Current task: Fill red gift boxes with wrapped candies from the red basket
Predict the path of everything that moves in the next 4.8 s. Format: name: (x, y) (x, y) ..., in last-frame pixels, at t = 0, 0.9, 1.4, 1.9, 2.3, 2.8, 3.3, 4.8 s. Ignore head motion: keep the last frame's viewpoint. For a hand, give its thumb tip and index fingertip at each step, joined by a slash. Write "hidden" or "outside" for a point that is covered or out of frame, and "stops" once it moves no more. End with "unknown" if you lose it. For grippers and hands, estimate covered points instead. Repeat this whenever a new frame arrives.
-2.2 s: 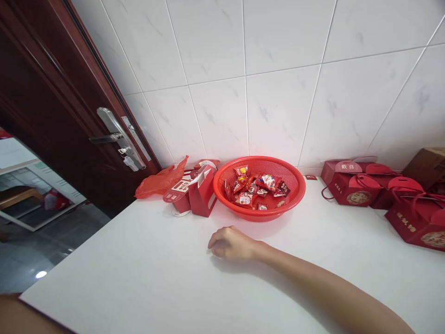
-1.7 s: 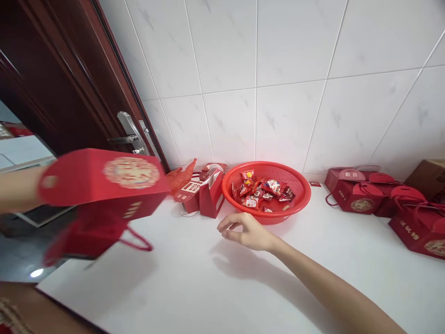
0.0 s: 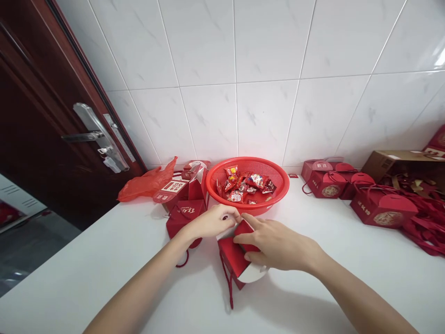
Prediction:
red gift box with cord handles: (239, 254) (245, 258) (241, 262) (244, 242) stops
left hand: (236, 220)/(240, 225) (234, 250)/(230, 242) (218, 282)/(245, 229) (225, 247)/(236, 213) (227, 236)/(233, 213) (223, 199)/(225, 197) (238, 205)/(246, 190) (233, 204)/(234, 197)
right hand: (249, 253)/(241, 251) (257, 253)/(267, 243) (253, 254)/(266, 243) (260, 235)/(271, 229) (266, 227)/(267, 215) (258, 178)/(259, 181) (252, 180)/(253, 182) (261, 169)/(263, 168)

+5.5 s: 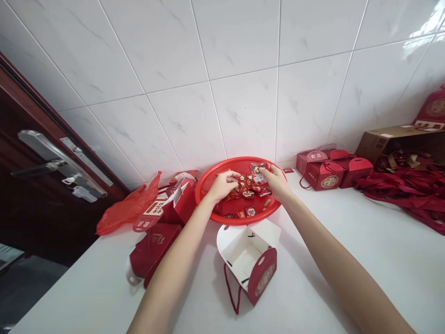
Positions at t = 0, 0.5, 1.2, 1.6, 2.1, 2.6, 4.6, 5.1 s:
handful of wrapped candies: (259, 176) (260, 175) (260, 175) (261, 175) (259, 173) (256, 178) (265, 168) (266, 167)
left hand: (237, 186)/(240, 179) (238, 179)/(241, 176) (241, 221)/(249, 219) (245, 182)/(243, 173) (244, 183)/(244, 170) (240, 176)/(246, 175) unknown
right hand: (257, 167)/(258, 168) (257, 167)/(260, 168) (255, 174)/(258, 170) (255, 171)/(261, 169) (251, 176)/(257, 170) (248, 185)/(252, 175) (262, 167)/(268, 163) (261, 167)/(268, 164)

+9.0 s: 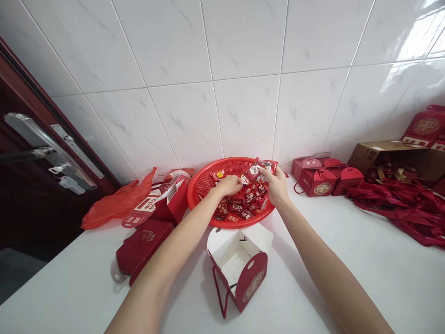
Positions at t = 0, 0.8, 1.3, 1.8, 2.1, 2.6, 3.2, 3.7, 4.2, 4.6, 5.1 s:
handful of wrapped candies: (264, 171) (263, 171) (263, 171) (264, 171) (261, 171) (260, 172) stops
small bunch of red and white wrapped candies: hidden hidden hidden (236, 170) (234, 176) (238, 181) (233, 185) (233, 183) (239, 179) stops
left hand: (239, 188)/(242, 191) (244, 197)/(250, 195) (243, 203)/(248, 193) (249, 175)/(243, 167) (245, 180)/(239, 170) (237, 182)/(241, 176) (247, 184)/(246, 184) (240, 178)/(238, 183) (244, 178)/(240, 186) (243, 179)/(235, 188) (239, 176)/(230, 186)
right hand: (259, 167)/(263, 166) (260, 168)/(263, 166) (260, 168)/(264, 168) (260, 167)/(263, 166) (257, 168)/(261, 167) (255, 170)/(259, 167) (253, 171)/(255, 167) (250, 174)/(252, 171) (250, 173)/(252, 170) (250, 174)/(252, 172) (256, 167)/(255, 167)

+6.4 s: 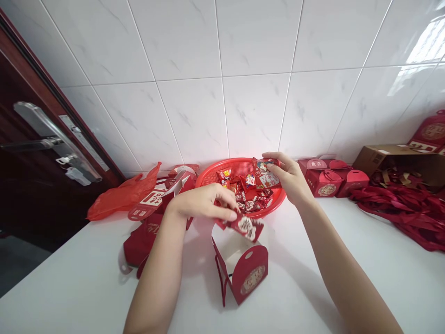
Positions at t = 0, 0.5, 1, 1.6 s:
handful of wrapped candies: (265, 174) (253, 197) (244, 261) (244, 261)
small bunch of red and white wrapped candies: (243, 225) (240, 281) stops
left hand: (241, 217)/(238, 222) (226, 231)/(226, 231) (222, 234)/(229, 236) (226, 249)/(229, 237)
right hand: (266, 164)/(262, 157) (250, 194)/(246, 186) (251, 232)/(244, 237) (262, 251)/(261, 241)

